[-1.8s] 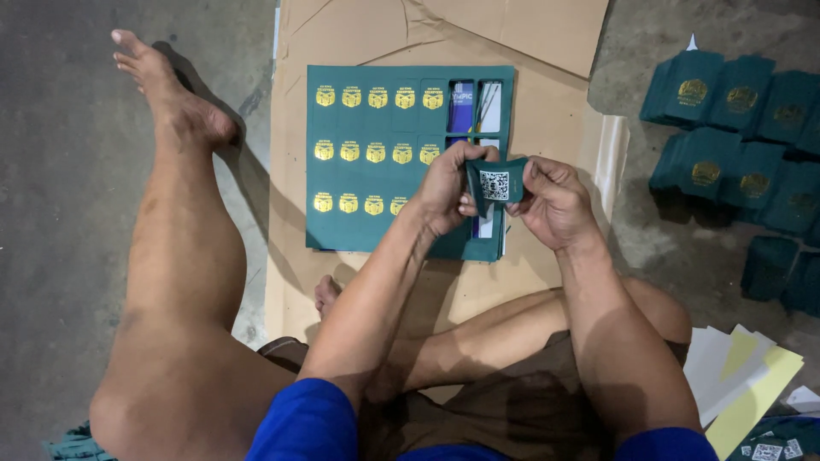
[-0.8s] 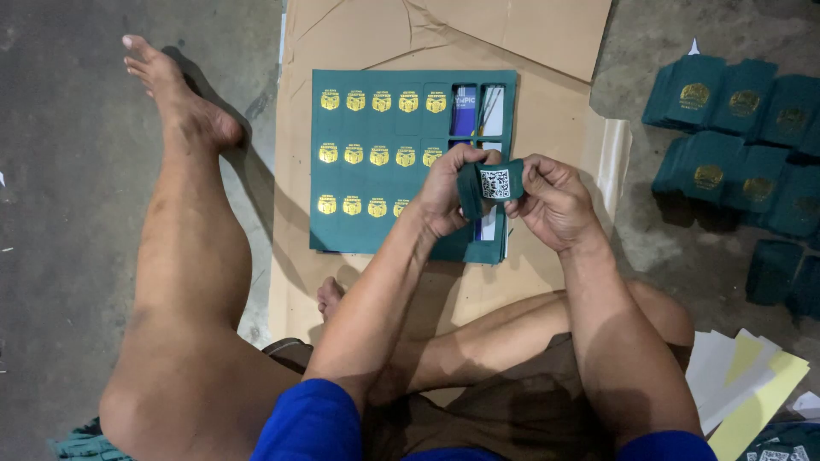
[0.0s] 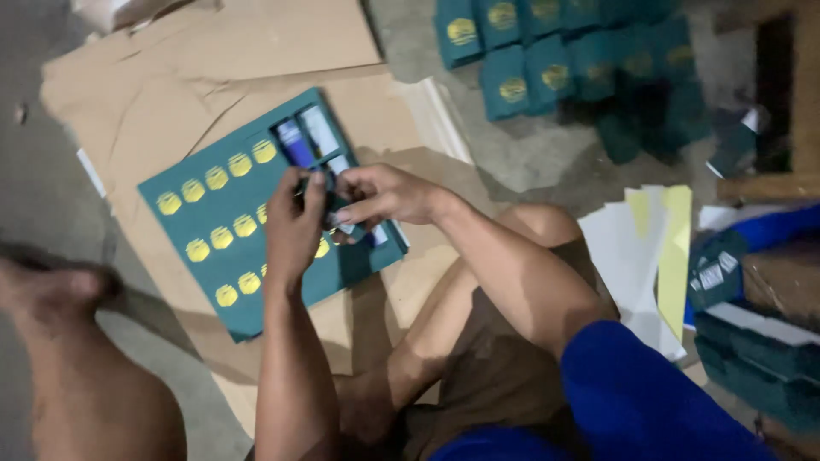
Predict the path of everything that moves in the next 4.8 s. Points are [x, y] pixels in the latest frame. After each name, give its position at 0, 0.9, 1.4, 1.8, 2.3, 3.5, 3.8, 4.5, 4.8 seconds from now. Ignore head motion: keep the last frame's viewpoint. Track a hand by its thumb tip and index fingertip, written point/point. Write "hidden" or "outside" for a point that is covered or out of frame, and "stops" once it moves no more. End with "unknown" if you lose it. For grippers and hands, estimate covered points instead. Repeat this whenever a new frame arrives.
stack of green tags: [333, 201] [505, 136] [607, 102] [602, 102] [604, 99] [606, 90] stops
left hand: [317, 176]/[320, 185] [450, 224]/[427, 186] [445, 242]/[450, 231] [447, 243]/[451, 234] [448, 242]/[453, 233] [447, 228]/[451, 220] [355, 187]/[360, 178] [259, 182]/[257, 184] [256, 180]/[255, 183]
right hand: [342, 211]/[342, 201] [501, 169]/[521, 158] [594, 126]/[618, 117] [591, 126]/[613, 114] [590, 130]/[616, 103] [596, 126]/[615, 93] [522, 121]/[516, 97] [324, 197]/[329, 184] [328, 192]/[330, 178]

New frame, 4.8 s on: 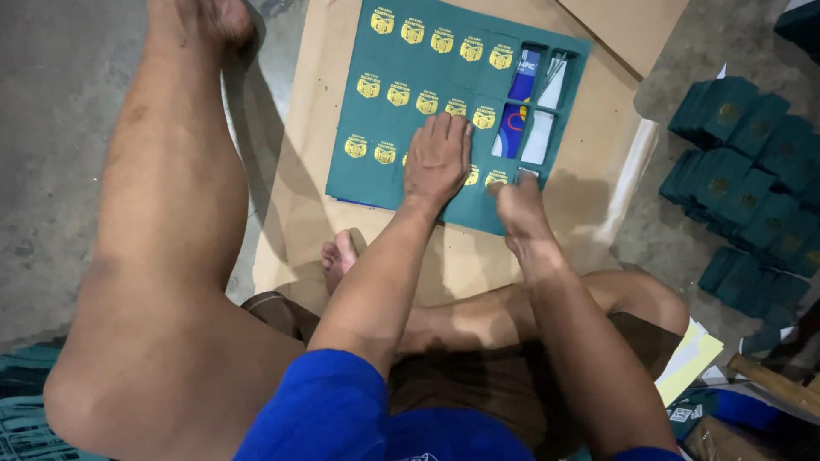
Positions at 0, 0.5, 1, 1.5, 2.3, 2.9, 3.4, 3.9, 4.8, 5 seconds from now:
stack of green tags: [495, 184] [495, 184] [495, 194] [490, 194] [497, 193] [494, 195] [481, 189] [480, 197] [489, 196] [549, 187]
stack of green die-cut sheets with gold logos: [455, 118] [455, 118] [464, 122] [465, 123] [478, 124] [484, 129] [488, 136] [498, 135] [560, 162] [560, 162]
left hand: [470, 128]/[464, 129] [478, 134]/[467, 129] [480, 136]/[469, 129] [475, 137]/[467, 130] [506, 194]/[475, 178] [509, 185]/[484, 196] [491, 176]/[487, 194] [489, 196]/[483, 193] [499, 191]/[486, 176] [549, 195]/[541, 166]
right hand: [494, 184]/[500, 172] [522, 155]/[495, 164] [520, 158]/[498, 162] [508, 157]/[488, 171] [516, 158]/[495, 171] [517, 164]/[499, 184] [513, 166]/[496, 187] [520, 169]/[493, 179] [535, 197]/[539, 172] [555, 186]/[549, 180]

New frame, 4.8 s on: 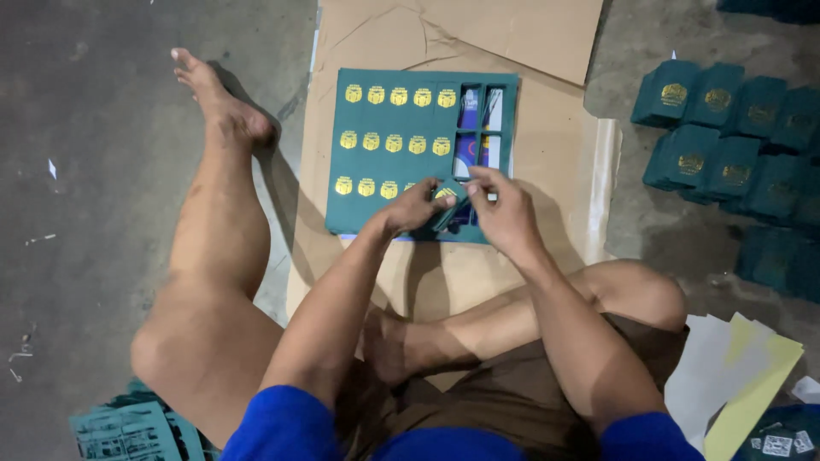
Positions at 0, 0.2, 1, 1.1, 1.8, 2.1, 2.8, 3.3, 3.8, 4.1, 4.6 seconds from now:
stack of green tags: [447, 204] [472, 181] [489, 146] [492, 147] [508, 155] [504, 157] [464, 153] [486, 148] [466, 159] [477, 159] [499, 154]
left hand: [453, 198]/[445, 188] [473, 187]/[467, 166] [478, 112]/[478, 108] [478, 114]/[482, 115] [482, 126]/[498, 160] [484, 129]/[497, 165] [431, 103]/[455, 119] [431, 116]/[457, 113] [455, 122]/[455, 128] [463, 118]/[475, 139] [466, 126]/[484, 159]
right hand: [465, 192]/[467, 171] [478, 178]/[476, 175] [507, 150]/[506, 130] [504, 151]/[505, 132] [537, 144]/[526, 157] [553, 141]/[532, 145] [544, 141]/[504, 142] [497, 163]/[492, 153] [484, 169]/[484, 144] [494, 163]/[493, 148] [536, 144]/[515, 148]

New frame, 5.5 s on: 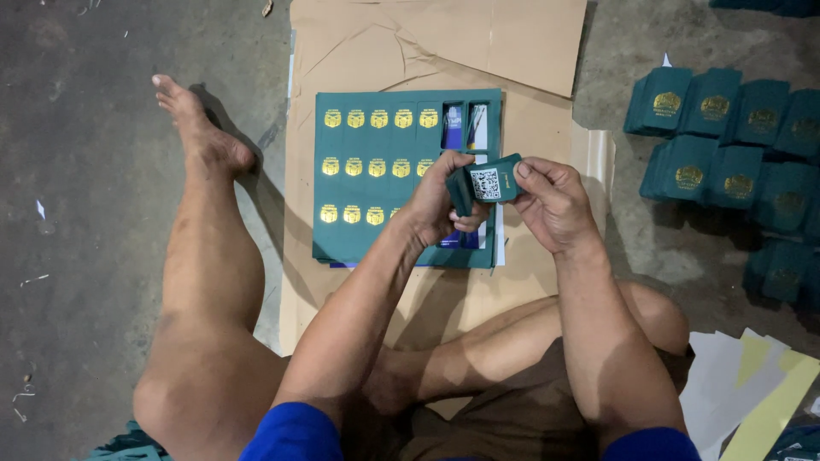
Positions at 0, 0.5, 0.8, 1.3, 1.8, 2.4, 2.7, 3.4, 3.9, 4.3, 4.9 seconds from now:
left hand: [469, 154]/[483, 196] [469, 153]/[483, 195] [470, 154]/[487, 198] [470, 155]/[483, 197] [470, 156]/[479, 196] [453, 136]/[461, 175] [459, 139]/[467, 173] [466, 149]/[469, 178] [464, 151]/[478, 178] [465, 152]/[480, 178] [459, 153]/[474, 175]

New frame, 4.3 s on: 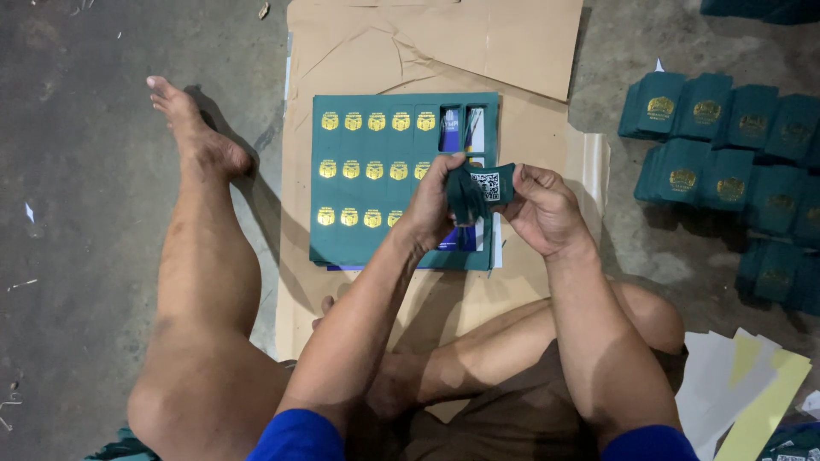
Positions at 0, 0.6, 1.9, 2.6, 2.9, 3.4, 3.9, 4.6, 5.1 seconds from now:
stack of green tags: [480, 188] [480, 185] [495, 243] [780, 245] [769, 239] [768, 234] [767, 234] [757, 230] [757, 230]
left hand: [460, 152]/[476, 178] [454, 153]/[469, 175] [515, 285]/[540, 230] [497, 291]/[508, 272] [499, 294]/[510, 275] [506, 294]/[514, 279] [508, 297]/[516, 281] [506, 288]/[515, 271] [380, 132]/[374, 122]
right hand: [522, 170]/[503, 175] [523, 164]/[502, 172] [496, 265]/[498, 246] [751, 260]/[783, 272] [747, 256]/[772, 260] [742, 255]/[779, 247] [730, 256]/[781, 245] [757, 267]/[811, 253] [557, 172]/[565, 138]

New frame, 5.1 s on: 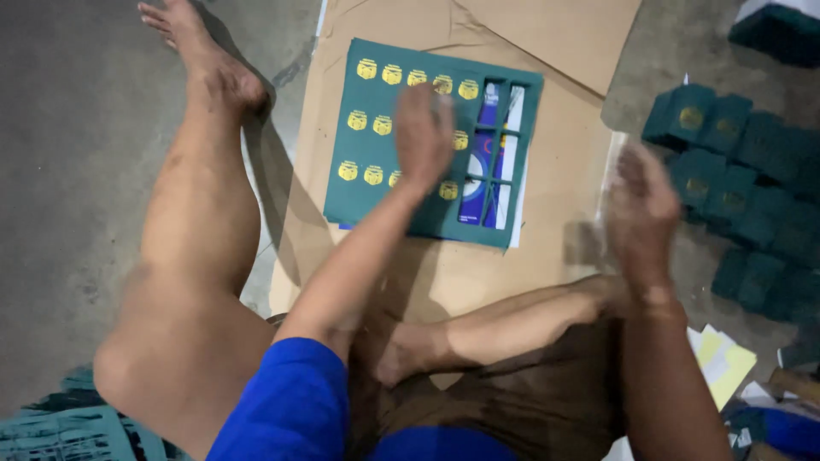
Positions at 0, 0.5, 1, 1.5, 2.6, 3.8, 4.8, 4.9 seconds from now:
stack of green die-cut sheets with gold logos: [433, 143] [444, 134] [423, 122] [423, 120] [423, 120] [422, 125] [422, 145] [421, 144]
left hand: [445, 103]/[439, 91] [352, 68]/[353, 73] [370, 47]/[349, 35] [433, 46]/[429, 42] [437, 51]/[430, 46] [436, 54]/[434, 41] [468, 94]/[445, 77] [469, 90]/[444, 75]
right hand: [614, 180]/[630, 148] [490, 94]/[489, 88] [481, 79]/[475, 78] [478, 81]/[482, 71] [480, 54]/[469, 71] [484, 53]/[465, 61] [480, 72]/[472, 99] [478, 71]/[466, 98]

